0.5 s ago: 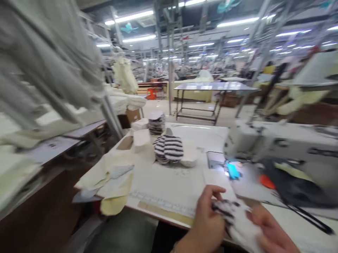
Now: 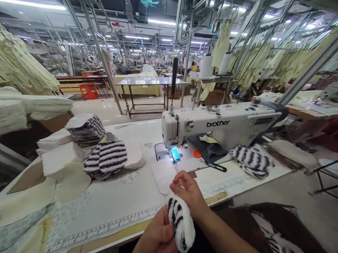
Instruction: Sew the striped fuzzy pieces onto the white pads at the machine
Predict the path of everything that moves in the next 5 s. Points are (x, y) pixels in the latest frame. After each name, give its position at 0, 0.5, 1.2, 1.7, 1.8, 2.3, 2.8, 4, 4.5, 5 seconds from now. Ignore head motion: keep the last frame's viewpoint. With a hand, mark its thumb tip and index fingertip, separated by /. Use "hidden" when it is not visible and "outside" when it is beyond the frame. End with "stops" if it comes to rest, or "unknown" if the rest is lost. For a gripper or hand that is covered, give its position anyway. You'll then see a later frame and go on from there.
striped fuzzy piece with white backing: (181, 223) (174, 210) (170, 203) (173, 207) (171, 210) (170, 196) (191, 215) (223, 209) hidden hidden
striped fuzzy piece with white backing: hidden hidden hidden hidden hidden hidden hidden (254, 154) (264, 154) (230, 190)
left hand: (172, 233)/(187, 216) (165, 221)/(179, 217) (178, 212)/(182, 213) (174, 214)/(184, 219) (172, 218)/(181, 220) (164, 206)/(175, 213) (179, 198)/(177, 193) (176, 201)/(159, 180) unknown
right hand: (171, 186)/(176, 186) (175, 174)/(165, 177) (175, 190)/(164, 183) (167, 182)/(171, 196) (165, 183)/(170, 199) (189, 175)/(175, 180) (187, 182)/(177, 174) (232, 204)/(221, 182) (265, 169)/(262, 164) (222, 168)/(217, 175)

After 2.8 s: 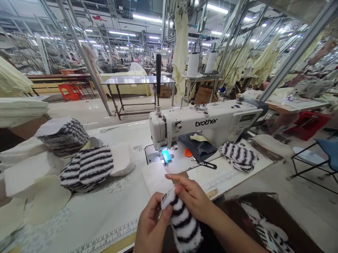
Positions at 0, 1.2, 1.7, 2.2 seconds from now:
striped fuzzy piece with white backing: (181, 222) (214, 209) hidden hidden
striped fuzzy piece with white backing: hidden (240, 151) (248, 150) (218, 193)
left hand: (168, 206)/(167, 198) (166, 207)/(148, 186) unknown
right hand: (177, 186)/(167, 178) (221, 203)/(210, 181) (249, 162)/(247, 158) (211, 168)/(207, 174)

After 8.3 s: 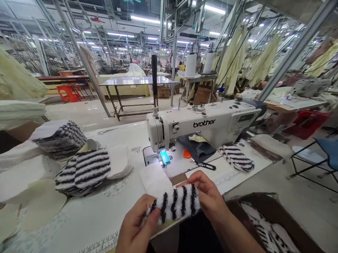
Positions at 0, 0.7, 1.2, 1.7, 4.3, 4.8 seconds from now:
striped fuzzy piece with white backing: (236, 157) (236, 157) (236, 157) (223, 167) (174, 224) (183, 226)
left hand: (163, 207)/(164, 211) (170, 200)/(154, 180) unknown
right hand: (191, 187)/(188, 183) (179, 209)/(181, 187) (295, 201)/(287, 191) (240, 154)/(231, 153) (169, 192)/(169, 191) (164, 187)/(166, 186)

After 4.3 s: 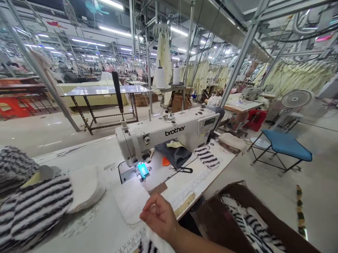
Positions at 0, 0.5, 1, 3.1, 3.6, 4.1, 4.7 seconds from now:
striped fuzzy piece with white backing: (153, 243) (163, 242) (152, 229) (237, 211) hidden hidden hidden
striped fuzzy piece with white backing: (207, 157) (207, 157) (207, 157) (207, 157) (203, 155) (168, 213) (158, 212)
right hand: (142, 210)/(146, 207) (138, 205)/(143, 202) (155, 190)/(149, 188) (237, 202)/(232, 196) (208, 158)/(212, 161) (181, 170)/(173, 172) (163, 204)/(169, 191)

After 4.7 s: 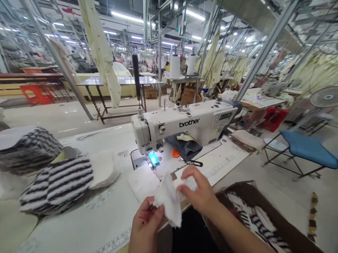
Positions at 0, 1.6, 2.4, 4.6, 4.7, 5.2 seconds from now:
striped fuzzy piece with white backing: (170, 199) (177, 234) (162, 206) hidden hidden hidden
striped fuzzy piece: (69, 180) (69, 180) (69, 180) (21, 184) (113, 156) (142, 188)
left hand: (166, 204)/(162, 199) outside/(190, 230) (154, 208)/(173, 221) (70, 162)/(78, 158) (117, 166)/(121, 163) (135, 179)/(141, 178)
right hand: (176, 192)/(182, 180) (162, 188)/(168, 188) (181, 179)/(162, 178) (163, 196)/(155, 190) (170, 196)/(161, 191) (168, 193)/(162, 193)

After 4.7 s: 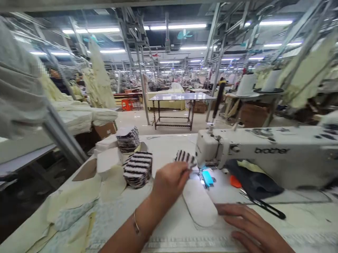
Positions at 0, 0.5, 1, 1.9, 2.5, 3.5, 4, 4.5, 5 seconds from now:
striped fuzzy piece: (184, 161) (199, 203) (197, 198) (198, 199) (197, 197) (196, 198) (197, 198) (198, 197) (201, 199)
left hand: (187, 171)/(187, 169) (192, 190)/(196, 192) (189, 178)/(191, 180) (191, 179)/(192, 182) (191, 178)/(191, 181) (189, 179)/(191, 180) (191, 178)/(190, 181) (192, 177)/(192, 180) (201, 188)/(205, 185)
right hand: (234, 232)/(223, 219) (232, 227)/(223, 222) (214, 213)/(209, 216) (217, 217)/(212, 218) (214, 216)/(209, 218) (213, 215)/(210, 219) (213, 219)/(212, 223) (212, 215)/(209, 216) (215, 211)/(210, 212)

